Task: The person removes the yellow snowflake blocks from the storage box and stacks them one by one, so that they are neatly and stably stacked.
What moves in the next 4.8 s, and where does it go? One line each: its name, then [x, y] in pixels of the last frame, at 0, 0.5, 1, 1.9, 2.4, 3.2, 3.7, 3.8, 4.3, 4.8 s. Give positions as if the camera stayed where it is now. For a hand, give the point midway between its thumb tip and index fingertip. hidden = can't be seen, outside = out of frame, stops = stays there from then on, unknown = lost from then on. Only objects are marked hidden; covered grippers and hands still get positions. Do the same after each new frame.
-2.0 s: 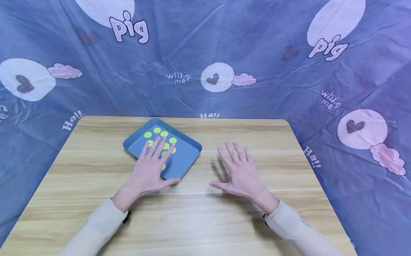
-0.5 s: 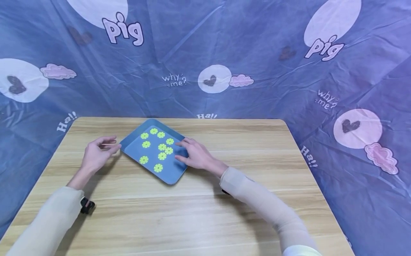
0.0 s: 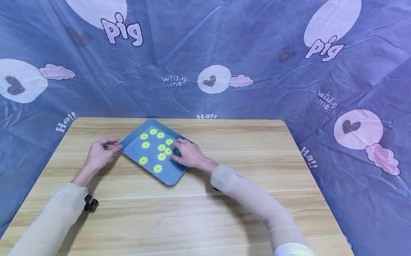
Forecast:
yellow snowflake block: [168, 151] [168, 151] [169, 151] [169, 152] [171, 152] [185, 144] [199, 140] [202, 140] [214, 146] [217, 148]
right hand: [172, 152] [171, 152] [170, 152] [171, 153] [174, 151] [190, 143] [205, 140] [208, 140] [221, 145] [223, 147]

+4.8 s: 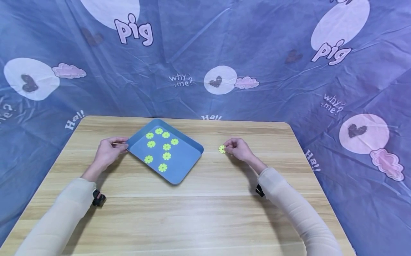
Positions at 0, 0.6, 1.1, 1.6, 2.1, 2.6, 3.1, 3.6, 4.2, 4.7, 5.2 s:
right hand: [228, 149] [228, 150] [223, 148] [208, 148] [189, 154] [175, 165] [169, 169] [165, 171] [166, 171] [168, 170] [173, 168]

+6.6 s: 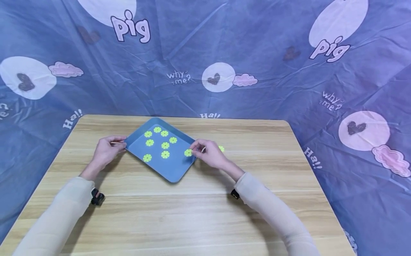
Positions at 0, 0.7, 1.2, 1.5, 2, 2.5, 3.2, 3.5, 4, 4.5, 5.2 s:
yellow snowflake block: [188, 153] [212, 147] [220, 145] [221, 145] [220, 147] stops
right hand: [194, 152] [219, 147] [227, 145] [229, 145] [228, 147] [228, 147] [227, 147] [227, 148] [227, 148] [226, 146] [207, 141]

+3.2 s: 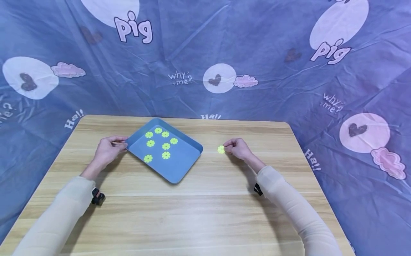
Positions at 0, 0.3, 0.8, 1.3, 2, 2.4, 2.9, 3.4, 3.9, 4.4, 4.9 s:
right hand: [228, 148] [228, 149] [228, 149] [227, 147] [208, 142] [194, 143] [181, 149] [173, 156] [170, 157] stops

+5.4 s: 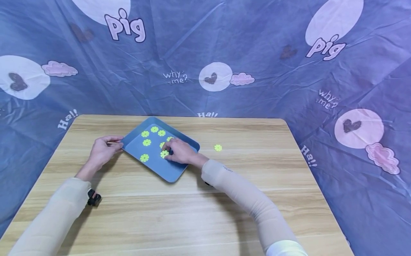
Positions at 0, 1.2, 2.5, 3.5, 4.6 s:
yellow snowflake block: [164, 154] [174, 153] [204, 145] [218, 145] [218, 147]
right hand: [165, 155] [179, 152] [211, 145] [225, 145] [225, 147]

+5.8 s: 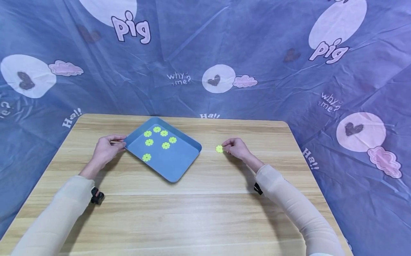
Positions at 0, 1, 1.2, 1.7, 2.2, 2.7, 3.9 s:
right hand: [227, 148] [207, 140] [199, 141] [183, 142] [174, 145] [170, 146] [167, 149]

